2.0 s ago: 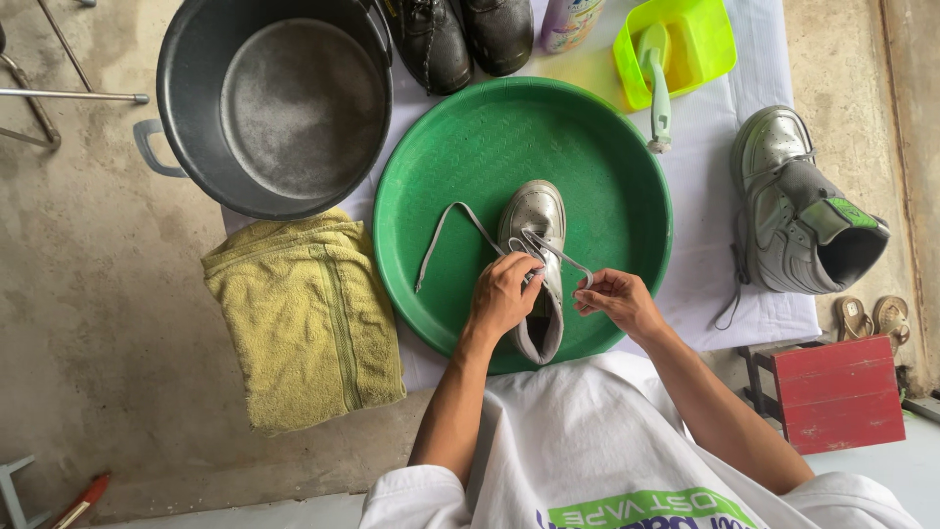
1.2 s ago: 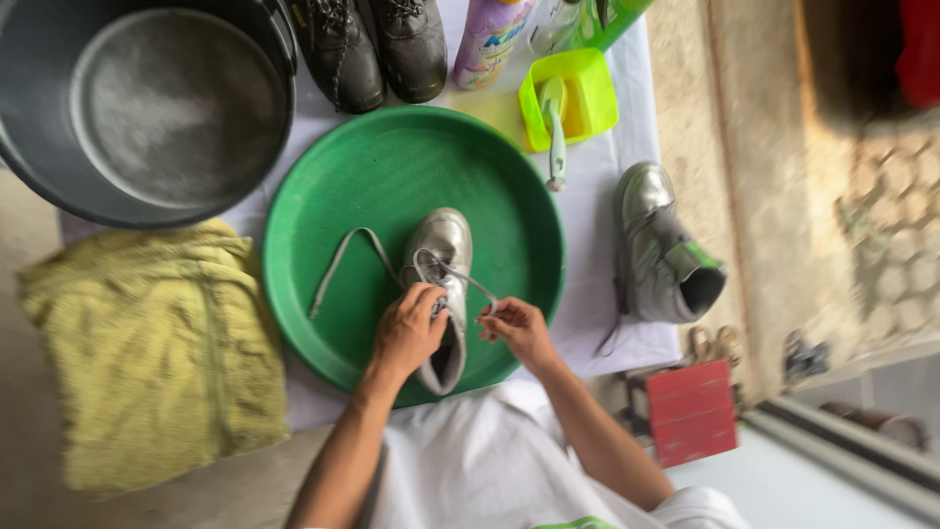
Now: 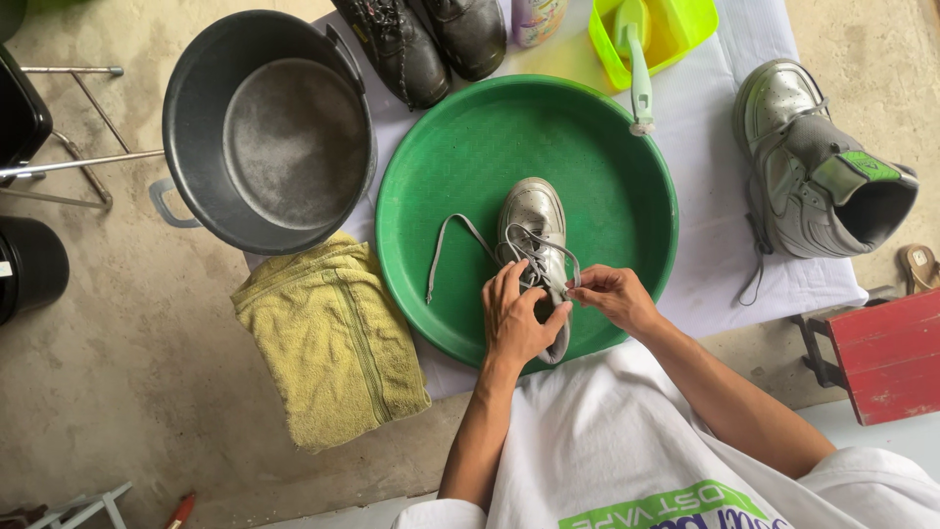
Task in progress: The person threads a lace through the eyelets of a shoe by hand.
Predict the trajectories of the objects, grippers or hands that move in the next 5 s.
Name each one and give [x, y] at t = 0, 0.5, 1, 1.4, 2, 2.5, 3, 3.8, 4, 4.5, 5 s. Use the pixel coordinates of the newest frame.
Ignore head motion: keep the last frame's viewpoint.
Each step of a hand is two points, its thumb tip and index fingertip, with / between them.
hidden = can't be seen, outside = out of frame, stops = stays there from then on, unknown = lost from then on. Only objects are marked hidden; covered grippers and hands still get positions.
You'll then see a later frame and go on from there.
grey shoelace: [530, 256] [533, 259] [532, 257] [530, 258] [529, 261] [528, 259] [530, 263] [531, 284] [527, 286] [527, 289] [507, 317]
left hand: [558, 303]/[545, 300] [551, 305]/[548, 299] [553, 303]/[551, 297] [552, 303]/[549, 299] [551, 303]/[547, 298] [551, 301]/[545, 298] [550, 305]/[544, 295] [493, 479]/[490, 467] [475, 469]/[474, 460] outside [413, 409]/[415, 397]
right hand: [573, 290]/[568, 287] [571, 291]/[564, 288] [566, 292]/[562, 291] [569, 299]/[562, 293] [568, 296]/[563, 287] [562, 295]/[560, 286] [564, 290]/[565, 275] [543, 274]/[555, 274] [543, 260]/[552, 264] [561, 260]/[566, 248] [530, 387]/[499, 360]

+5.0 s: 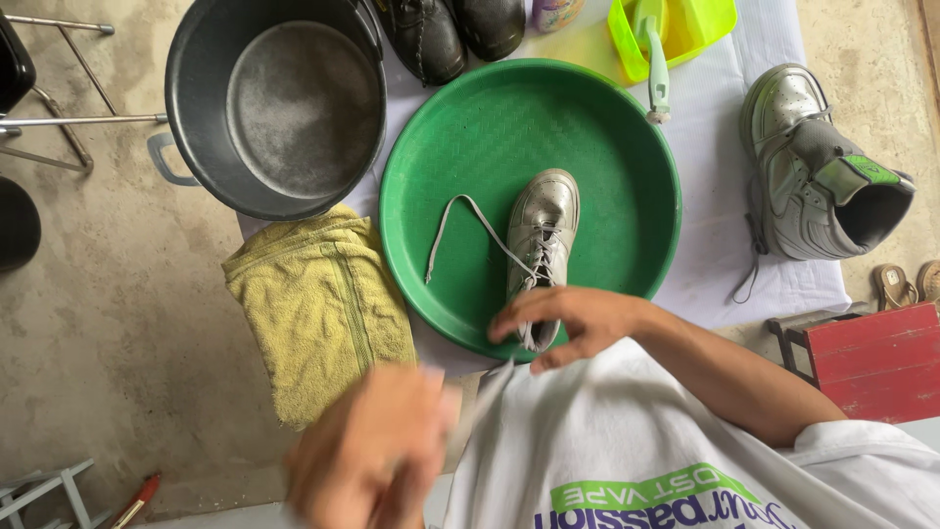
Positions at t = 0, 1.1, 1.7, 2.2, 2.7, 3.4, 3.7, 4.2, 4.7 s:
grey shoelace: [535, 276] [553, 268] [567, 261] [577, 274] [584, 227] [578, 225] [587, 223] [581, 224] [488, 167]
left hand: [435, 365]/[435, 355] [516, 266]/[522, 268] [504, 324]/[509, 318] [546, 217]/[544, 199] [600, 141]/[598, 119] [613, 142]/[609, 112] [635, 146]/[634, 106] [642, 154]/[629, 110] [407, 19]/[399, 27]
right hand: [537, 361]/[506, 333] [723, 158]/[696, 159] [801, 156]/[768, 151] [786, 156]/[760, 138] [658, 120]/[651, 79] [610, 156]/[626, 138] [621, 150]/[633, 133] [585, 186]/[597, 162] [537, 260]/[534, 264]

